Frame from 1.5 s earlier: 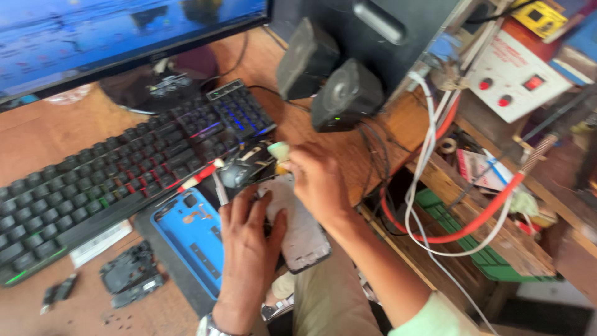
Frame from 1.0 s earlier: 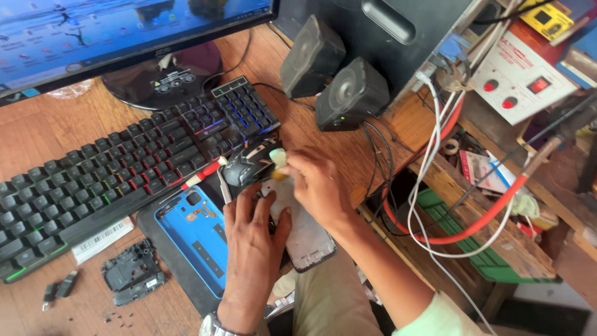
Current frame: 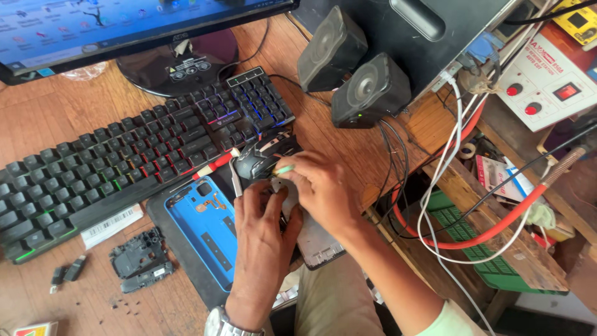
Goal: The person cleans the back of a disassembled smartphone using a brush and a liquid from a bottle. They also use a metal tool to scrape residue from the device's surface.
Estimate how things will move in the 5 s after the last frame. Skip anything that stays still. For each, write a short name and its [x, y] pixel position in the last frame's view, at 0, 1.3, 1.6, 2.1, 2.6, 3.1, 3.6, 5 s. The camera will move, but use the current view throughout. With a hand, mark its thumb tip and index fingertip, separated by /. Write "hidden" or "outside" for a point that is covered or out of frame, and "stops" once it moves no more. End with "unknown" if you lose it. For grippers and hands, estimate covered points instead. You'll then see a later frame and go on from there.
small brush with pale green handle: [282, 173] [288, 166] [278, 173] [302, 156] [347, 135] [336, 159] [329, 154] [329, 154]
phone frame with grey panel: [310, 224] [308, 223] [308, 226] [308, 220] [305, 216] [308, 223] [322, 223] [342, 235]
left hand: [296, 214]/[285, 193] [295, 214]/[284, 191] [295, 215]/[283, 194] [295, 211]/[284, 192] [293, 211]/[283, 192] [295, 208]/[270, 175] [309, 201]/[295, 172] [326, 213]/[314, 179]
right hand: [295, 173]/[285, 165] [294, 170]/[288, 162] [290, 174]/[279, 168] [315, 167]/[297, 153] [332, 144]/[328, 138] [342, 166]/[350, 148] [337, 209]/[345, 180] [340, 189]/[335, 175]

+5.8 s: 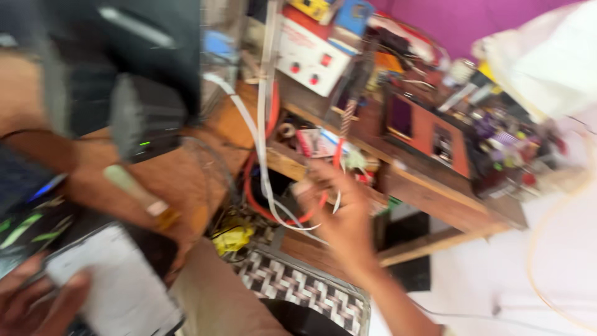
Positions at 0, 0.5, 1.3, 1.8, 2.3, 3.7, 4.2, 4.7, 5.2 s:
small brush with pale green handle: [140, 196] [140, 196] [140, 196] [140, 196] [140, 196] [149, 192] [180, 250] [202, 309] [204, 307]
phone frame with grey panel: [117, 285] [103, 292] [121, 300] [156, 276] [148, 281] [125, 273] stops
small dark bottle: hidden hidden hidden [157, 227] [138, 202] [248, 187] [246, 181] [228, 210] [214, 193]
left hand: [85, 279]/[62, 263] [88, 267]/[66, 247] [74, 290]/[45, 266] [112, 266]/[86, 242] [94, 272]/[64, 250] [158, 205]/[176, 200] [186, 246]/[186, 224] [198, 268]/[207, 247] [202, 264]/[206, 251]
right hand: [305, 195]/[314, 174] [498, 172]/[552, 186] [377, 180]/[408, 158] [162, 245]/[146, 205] [158, 219]/[119, 190] [236, 208]/[241, 166] [247, 203]/[241, 161] [247, 216]/[216, 200] [240, 198]/[195, 194]

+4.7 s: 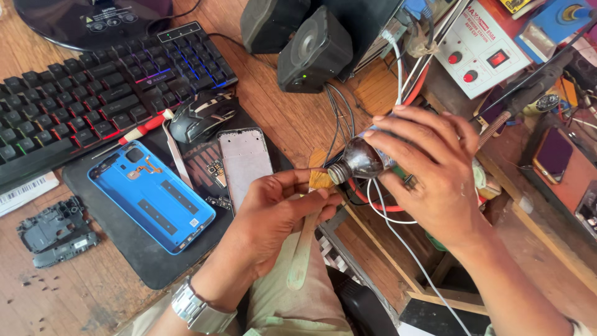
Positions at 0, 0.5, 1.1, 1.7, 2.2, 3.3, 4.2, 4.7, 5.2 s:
small brush with pale green handle: [307, 229] [307, 229] [303, 226] [305, 224] [307, 224] [301, 207] [301, 198] [293, 186] [291, 159]
small dark bottle: [371, 154] [366, 134] [359, 130] [364, 130] [360, 128] [381, 131] outside hidden hidden
left hand: [323, 193]/[330, 181] [327, 191]/[329, 183] [326, 191]/[330, 180] [328, 189]/[333, 180] [331, 191]/[334, 181] [319, 174]/[325, 166] [298, 163]/[302, 155] [287, 157]/[288, 146] [272, 157]/[254, 138]
right hand: [381, 168]/[371, 138] [382, 149]/[355, 126] [371, 139]/[344, 127] [378, 141]/[351, 129] [369, 138]/[345, 126] [374, 152]/[380, 109] outside unknown

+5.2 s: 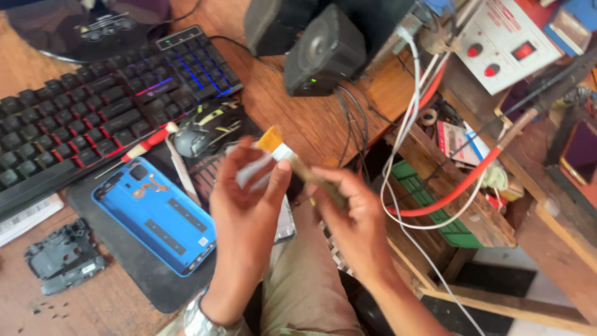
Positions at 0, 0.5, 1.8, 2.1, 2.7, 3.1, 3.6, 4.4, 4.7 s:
small brush with pale green handle: [303, 170] [275, 147] [270, 141] [273, 136] [322, 137] [282, 134] [295, 125] [278, 121] [264, 127]
left hand: [282, 165]/[262, 144] [268, 208]/[236, 172] [264, 204]/[238, 174] [265, 203]/[238, 172] [270, 203]/[233, 165] [285, 202]/[234, 168] stops
right hand: [311, 188]/[310, 168] [298, 173]/[272, 140] [299, 153]/[280, 134] [297, 145]/[278, 127] [320, 144]/[321, 129] [281, 136]/[278, 129] [285, 125]/[281, 118] [269, 125]/[269, 121] [266, 128]/[263, 123]

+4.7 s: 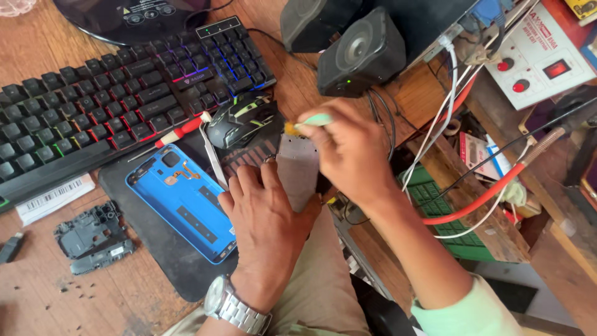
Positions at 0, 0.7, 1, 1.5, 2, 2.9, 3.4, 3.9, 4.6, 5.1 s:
small brush with pale green handle: [308, 123] [311, 136] [309, 139] [309, 138] [311, 124] [330, 124] [317, 121] [332, 122] [344, 120] [351, 116]
right hand: [309, 124]/[307, 119] [324, 133]/[305, 120] [322, 134]/[309, 125] [322, 133]/[308, 129] [320, 125]/[313, 121] [327, 122]/[324, 119] [323, 122]/[318, 120] [326, 126]/[321, 123] [340, 125]/[333, 123] [346, 122]/[338, 119]

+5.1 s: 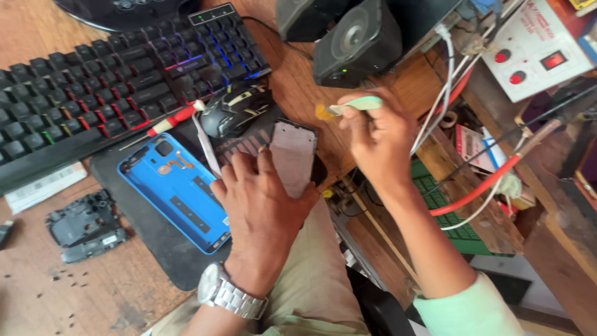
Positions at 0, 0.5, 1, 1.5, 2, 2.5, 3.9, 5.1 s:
small brush with pale green handle: [348, 106] [317, 106] [325, 100] [347, 67] [308, 93] stops
phone frame with grey panel: [290, 169] [290, 169] [290, 169] [280, 163] [223, 155] [173, 160] outside [171, 194]
phone circuit board with copper shields: hidden hidden hidden hidden [269, 162] [261, 165] [90, 148] [133, 163]
left hand: [316, 190]/[266, 153] [316, 194]/[265, 156] [314, 192]/[263, 154] [301, 192]/[256, 143] [243, 180]/[191, 132] [199, 191]/[128, 139] [45, 166]/outside [204, 227]/[132, 177]
right hand: [344, 114]/[335, 110] [319, 113]/[307, 108] [321, 108]/[315, 109] [348, 79]/[347, 68] [320, 121]/[314, 94] [269, 166]/[277, 143] [124, 139]/[125, 114] [233, 148]/[242, 141]

